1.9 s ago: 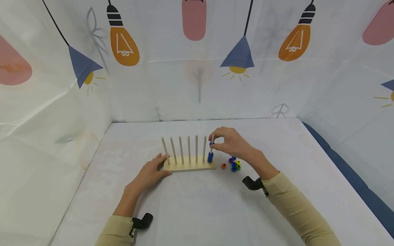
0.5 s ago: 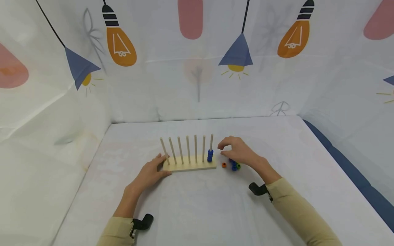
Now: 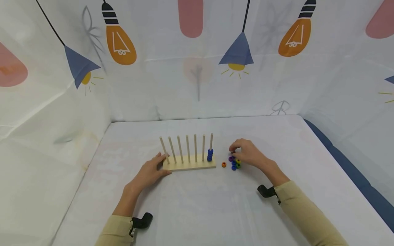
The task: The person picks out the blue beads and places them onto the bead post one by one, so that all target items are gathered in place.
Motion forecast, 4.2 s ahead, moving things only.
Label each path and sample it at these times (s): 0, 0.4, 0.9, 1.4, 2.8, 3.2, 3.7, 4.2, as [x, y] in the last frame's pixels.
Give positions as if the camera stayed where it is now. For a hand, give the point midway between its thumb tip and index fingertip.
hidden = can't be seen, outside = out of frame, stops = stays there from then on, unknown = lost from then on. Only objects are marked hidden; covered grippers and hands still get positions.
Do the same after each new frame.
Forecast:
blue bead: [233, 158] [234, 157] [233, 156] [232, 152] [218, 130] [212, 131] [211, 138] [210, 147]
right hand: [233, 155] [234, 158] [234, 159] [234, 154] [218, 133] [213, 134] [212, 140] [211, 149]

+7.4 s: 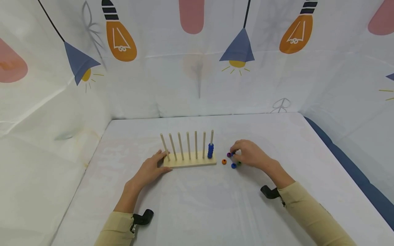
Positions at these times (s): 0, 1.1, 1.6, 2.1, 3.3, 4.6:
blue bead: [233, 154] [224, 133] [217, 128] [212, 130] [211, 142] [211, 143]
right hand: [233, 157] [225, 136] [217, 131] [212, 134] [211, 146] [227, 161]

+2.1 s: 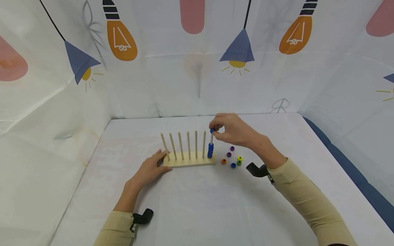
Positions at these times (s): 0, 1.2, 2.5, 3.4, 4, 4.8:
blue bead: [212, 130] [211, 142] stops
blue bead: [233, 165] [233, 165] [233, 165] [232, 164] [232, 156] [225, 143]
right hand: [213, 133] [211, 145] [227, 161] [233, 168] [232, 160] [225, 146]

